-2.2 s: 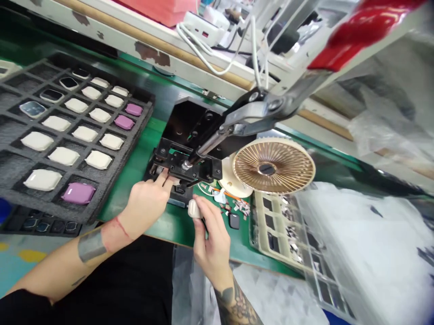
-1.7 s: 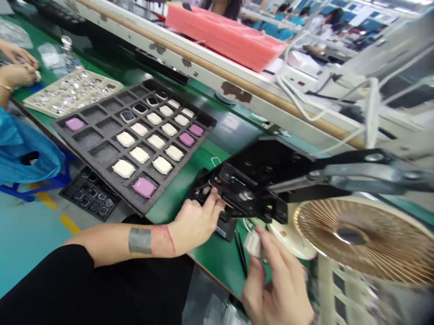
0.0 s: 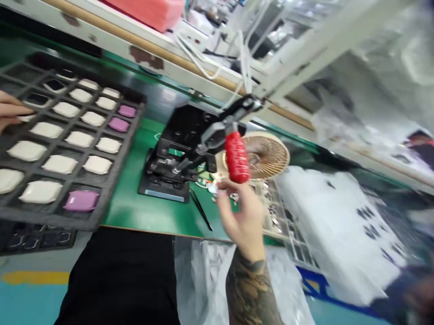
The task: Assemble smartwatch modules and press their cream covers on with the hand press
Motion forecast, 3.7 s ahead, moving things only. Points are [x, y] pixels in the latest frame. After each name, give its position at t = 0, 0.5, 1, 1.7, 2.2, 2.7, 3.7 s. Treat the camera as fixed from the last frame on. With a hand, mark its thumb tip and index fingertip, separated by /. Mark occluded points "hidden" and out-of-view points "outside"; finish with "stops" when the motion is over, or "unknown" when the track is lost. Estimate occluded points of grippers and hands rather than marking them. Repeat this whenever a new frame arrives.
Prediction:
red-handled press lever: [237, 157] [246, 161] stops
black tweezers: [201, 209] [217, 223] [212, 219] [210, 215] [207, 215] [207, 217] [258, 237]
cream smartwatch module: hidden hidden [175, 203] [174, 202] [174, 202] [173, 203] [167, 198]
right hand: [218, 190]/[219, 178] [217, 219]/[211, 208] [197, 213]/[196, 208] [199, 212]/[200, 207] [195, 213]/[197, 207] [196, 211]/[194, 207] [257, 237]/[247, 241]

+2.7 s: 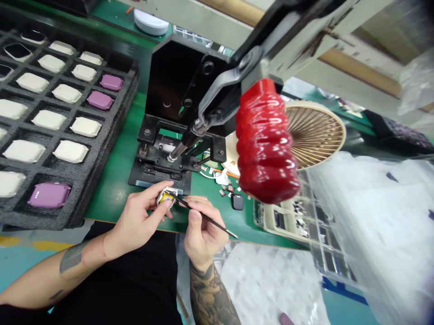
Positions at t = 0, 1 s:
black tweezers: [205, 217] [281, 256]
cream smartwatch module: [167, 197] [158, 191]
left hand: [171, 202]/[175, 184] [165, 193]/[162, 177]
right hand: [193, 208]/[190, 203] [274, 254]/[258, 255]

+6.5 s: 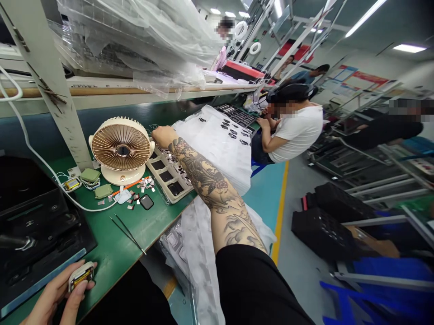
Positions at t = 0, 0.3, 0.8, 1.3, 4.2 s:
cream smartwatch module: hidden hidden [79, 278] [81, 281] [64, 267]
right hand: [154, 145]/[156, 139] [162, 156]/[165, 150] [161, 163]/[157, 162] [85, 269]/[70, 278] [181, 32]/[178, 15]

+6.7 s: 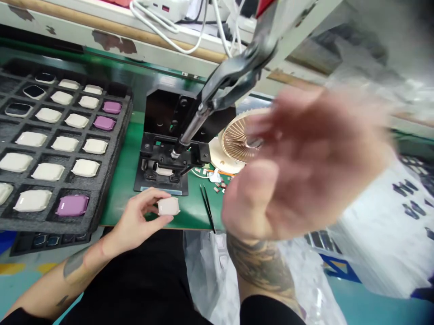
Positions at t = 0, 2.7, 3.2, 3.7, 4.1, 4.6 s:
red-handled press lever: [266, 5] hidden [219, 148] [235, 153] stops
black tweezers: [207, 209] [207, 209] [207, 209] [211, 223] [208, 215] [200, 215]
cream smartwatch module: hidden hidden hidden [163, 215] [168, 196] [167, 196]
left hand: [171, 216]/[169, 200] outside/[5, 169] unknown

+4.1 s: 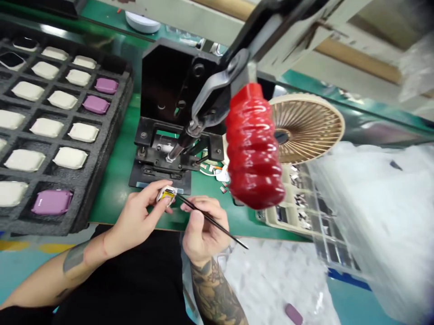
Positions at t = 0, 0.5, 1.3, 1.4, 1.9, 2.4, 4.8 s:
black tweezers: [213, 222] [203, 220] [209, 207] [206, 205] [203, 204] [204, 205] [196, 205]
left hand: [169, 200]/[173, 185] [168, 201]/[174, 184] [164, 193]/[167, 181] [161, 192]/[167, 179] [154, 185]/[164, 178] [157, 186]/[165, 179] unknown
right hand: [195, 211]/[193, 205] [184, 206]/[183, 203] [197, 203]/[196, 198] [193, 201]/[193, 196] [191, 201]/[192, 197] [195, 206]/[197, 198] [283, 171]/[292, 178]

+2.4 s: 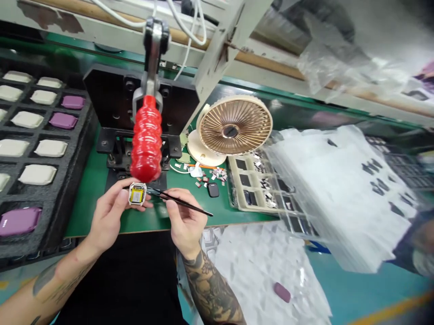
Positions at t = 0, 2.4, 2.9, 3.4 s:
right hand: [167, 201]/[167, 194] [246, 160]/[254, 165] [257, 165]/[255, 165] [258, 169]/[246, 165]

